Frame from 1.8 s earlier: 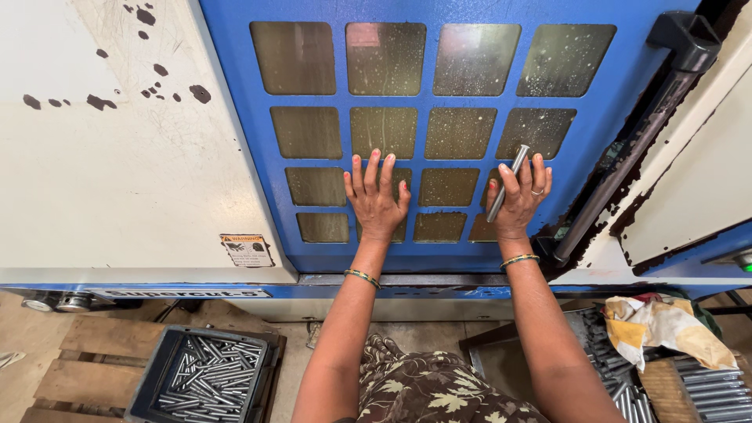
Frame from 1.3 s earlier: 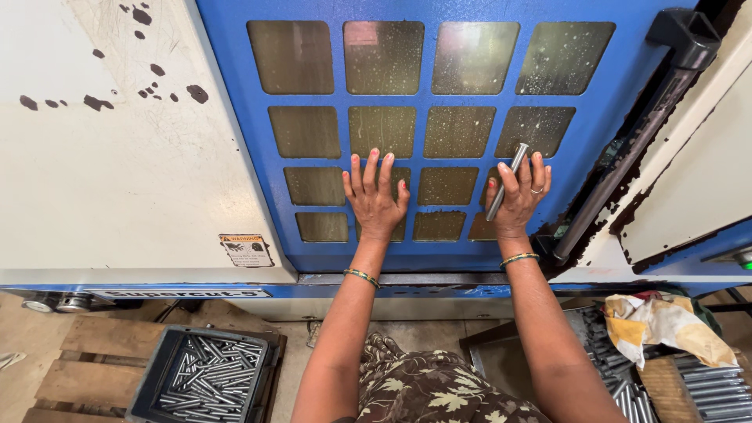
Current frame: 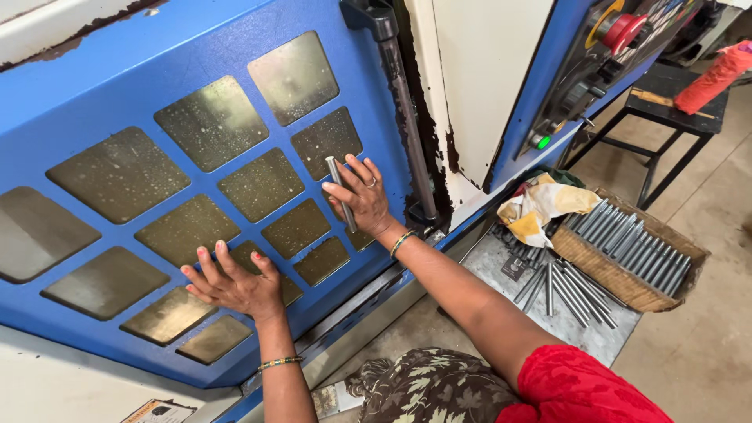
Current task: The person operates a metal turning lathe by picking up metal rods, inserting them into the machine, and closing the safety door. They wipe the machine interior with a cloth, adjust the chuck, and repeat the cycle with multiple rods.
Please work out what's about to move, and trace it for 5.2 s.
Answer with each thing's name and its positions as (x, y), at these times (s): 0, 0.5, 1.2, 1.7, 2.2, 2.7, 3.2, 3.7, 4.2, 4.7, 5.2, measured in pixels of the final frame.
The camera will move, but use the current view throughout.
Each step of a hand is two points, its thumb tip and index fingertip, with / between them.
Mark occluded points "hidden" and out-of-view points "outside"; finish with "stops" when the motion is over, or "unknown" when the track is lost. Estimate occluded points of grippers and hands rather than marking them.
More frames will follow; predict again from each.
left hand: (253, 251)/(220, 243) (254, 244)/(221, 235) (244, 246)/(225, 233) (234, 247)/(216, 234) (226, 246)/(211, 235) (230, 245)/(210, 230) (231, 244)/(209, 227) (233, 245)/(213, 219) stops

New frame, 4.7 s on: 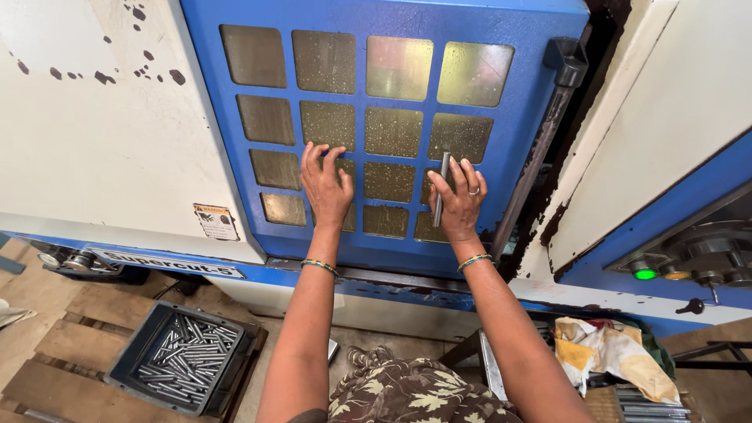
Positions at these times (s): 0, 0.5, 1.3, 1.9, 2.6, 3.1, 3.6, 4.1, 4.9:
blue sliding safety door: (374, 132) (374, 132) (374, 132) (374, 132) (357, 143) (323, 159) (282, 174) (255, 170) (238, 163)
plain steel rod: (441, 189) (441, 189) (442, 190) (488, 218) (537, 282) (509, 307) (453, 312) (447, 317) (380, 238)
left hand: (340, 172)/(340, 150) (339, 173)/(341, 149) (339, 175)/(339, 149) (370, 164)/(366, 147) (541, 168)/(536, 175) (497, 163)/(490, 168) (366, 142)/(364, 149) (266, 133)/(264, 140) (246, 157)/(232, 157)
right hand: (433, 185)/(431, 173) (434, 185)/(431, 173) (429, 185)/(433, 169) (506, 203)/(483, 209) (532, 267)/(526, 265) (517, 312)/(506, 289) (462, 315)/(456, 300) (490, 320)/(458, 314) (384, 239)/(382, 231)

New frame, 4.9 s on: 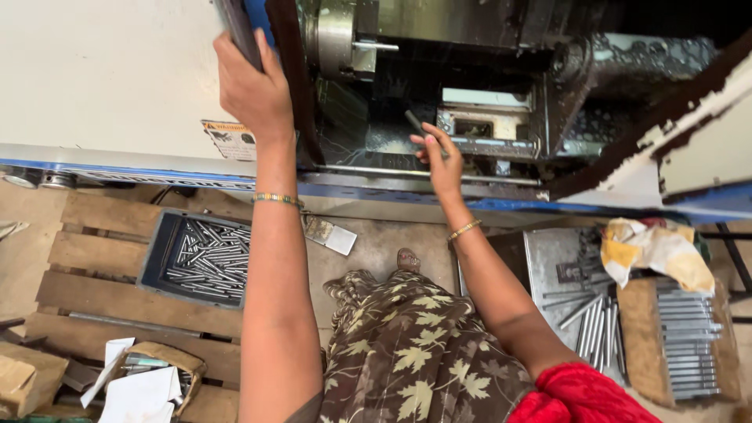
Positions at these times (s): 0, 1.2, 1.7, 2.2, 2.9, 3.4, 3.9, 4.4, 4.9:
blue sliding safety door: (261, 47) (243, 34) (244, 32) (242, 38) (233, 25) (235, 18) outside outside (256, 37)
plain steel rod: (425, 134) (395, 47) (381, 47) (379, 45) stops
machined steel rod: (376, 46) (376, 46) (410, 72) (410, 78) (391, 82) (392, 84) (405, 56) (450, 140) (698, 278)
left hand: (260, 32)/(237, 31) (242, 62)/(228, 73) (249, 62)/(232, 73) (246, 67)/(231, 80) (250, 76)/(236, 85) (255, 75)/(241, 85) (263, 59)/(246, 64) (260, 51)/(235, 53) (264, 56)/(249, 54)
right hand: (432, 135)/(426, 124) (418, 63)/(393, 68) (407, 50)/(391, 62) (406, 52)/(386, 54) (406, 60)/(379, 57) (407, 60)/(380, 58) (393, 52)/(386, 57) (436, 131)/(432, 127) (648, 227)/(657, 205)

